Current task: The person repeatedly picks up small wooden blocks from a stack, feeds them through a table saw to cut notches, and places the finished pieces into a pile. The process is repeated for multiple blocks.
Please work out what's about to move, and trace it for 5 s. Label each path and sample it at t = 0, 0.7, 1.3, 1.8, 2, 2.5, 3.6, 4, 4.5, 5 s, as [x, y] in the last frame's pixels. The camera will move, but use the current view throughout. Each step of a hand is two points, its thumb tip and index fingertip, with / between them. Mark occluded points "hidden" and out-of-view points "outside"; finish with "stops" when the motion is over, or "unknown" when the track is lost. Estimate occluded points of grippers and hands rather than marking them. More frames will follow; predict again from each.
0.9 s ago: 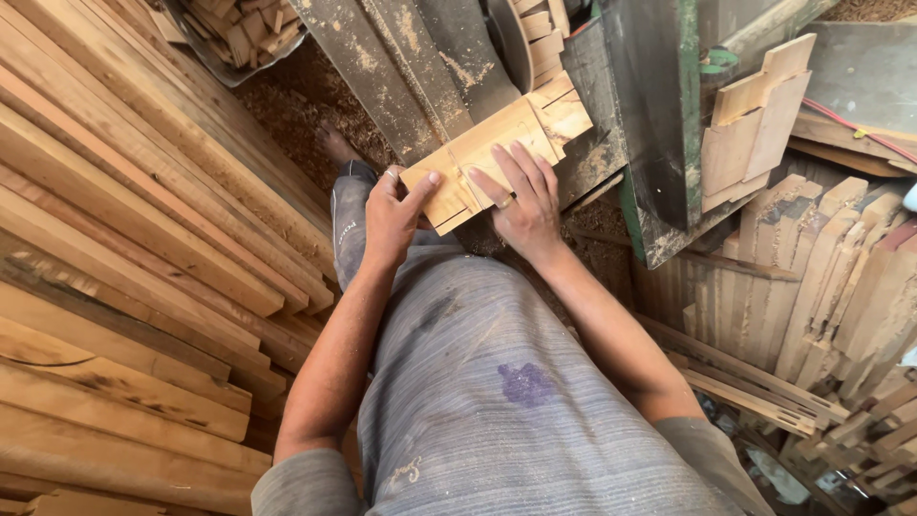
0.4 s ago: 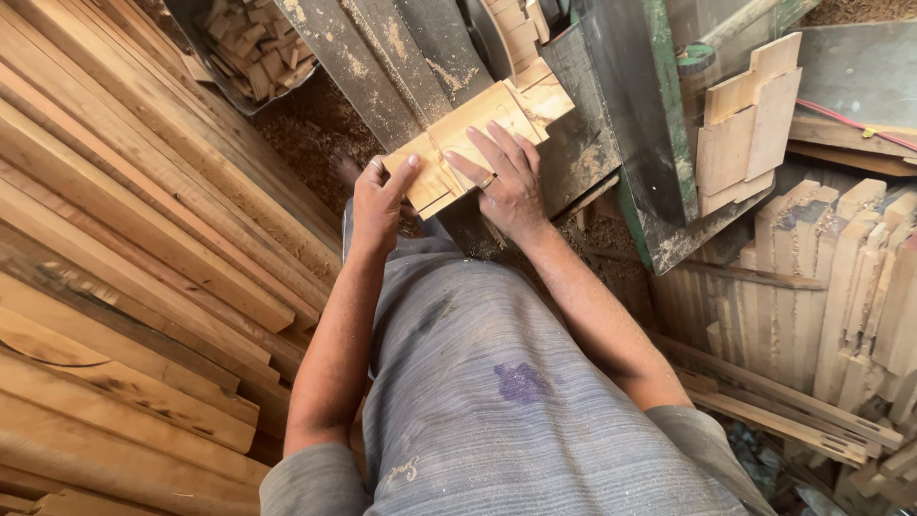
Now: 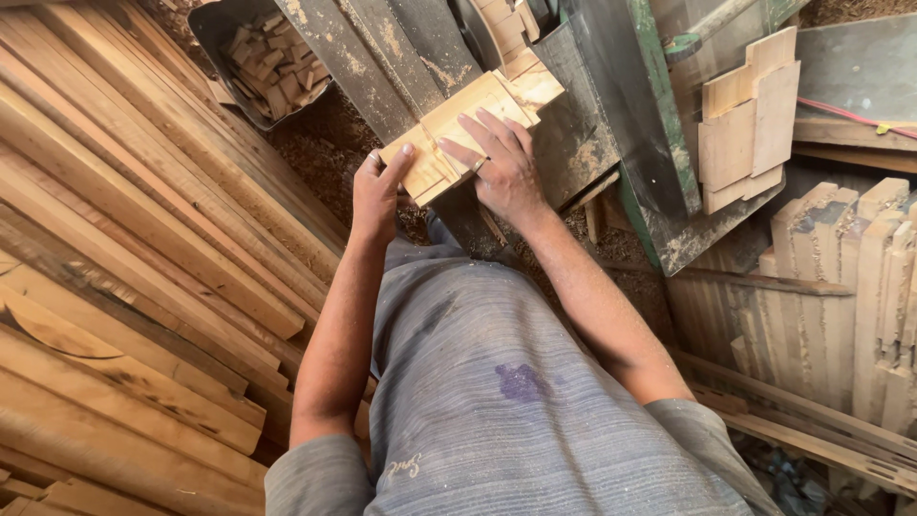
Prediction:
notched wooden block: [466, 129] [492, 186] [578, 187] [544, 187] [510, 182] [486, 156] [486, 135] [480, 128] [510, 180] [536, 140]
left hand: [405, 146]/[408, 152] [402, 183]/[427, 197] [427, 203]/[454, 215] [469, 238]/[468, 225] [422, 208]/[432, 207] [412, 195]/[421, 188] [407, 177]/[415, 173] [403, 169]/[411, 164] [388, 200]/[433, 202] [488, 194]/[475, 197]
right hand: [485, 157]/[441, 142] [519, 218]/[516, 177] [610, 216]/[575, 169] [575, 218]/[557, 171] [528, 223]/[516, 207] [496, 176]/[472, 169] [500, 166]/[477, 149] [500, 157]/[473, 140] [507, 201]/[508, 168] [593, 159]/[566, 127]

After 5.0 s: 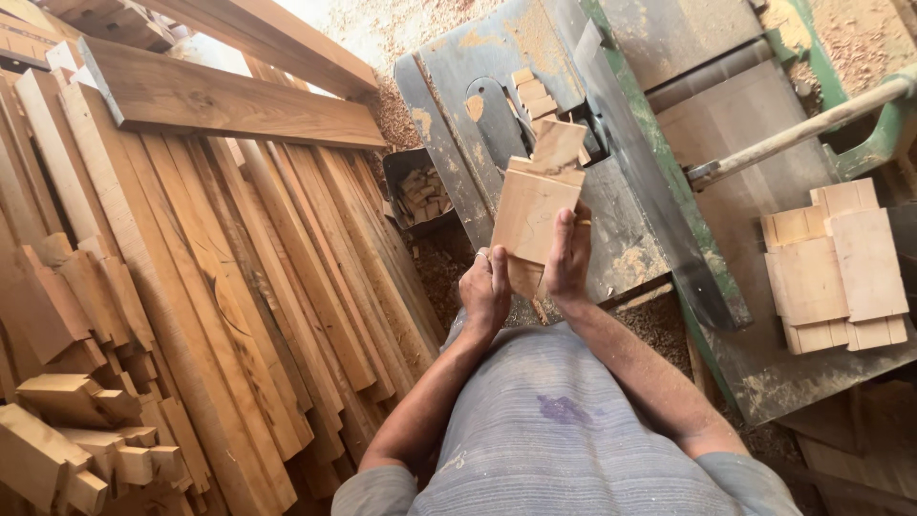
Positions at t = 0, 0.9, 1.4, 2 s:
notched wooden block: [537, 209] [592, 240] [584, 247] [617, 266]
small wood offcut: hidden [524, 266] [519, 265] [430, 220]
left hand: [499, 247]/[498, 261] [493, 263]/[491, 261] [526, 270]/[515, 275] [465, 227]/[444, 216]
right hand: [569, 215]/[558, 200] [589, 255]/[605, 231] [580, 264]/[595, 239] [623, 292]/[639, 268]

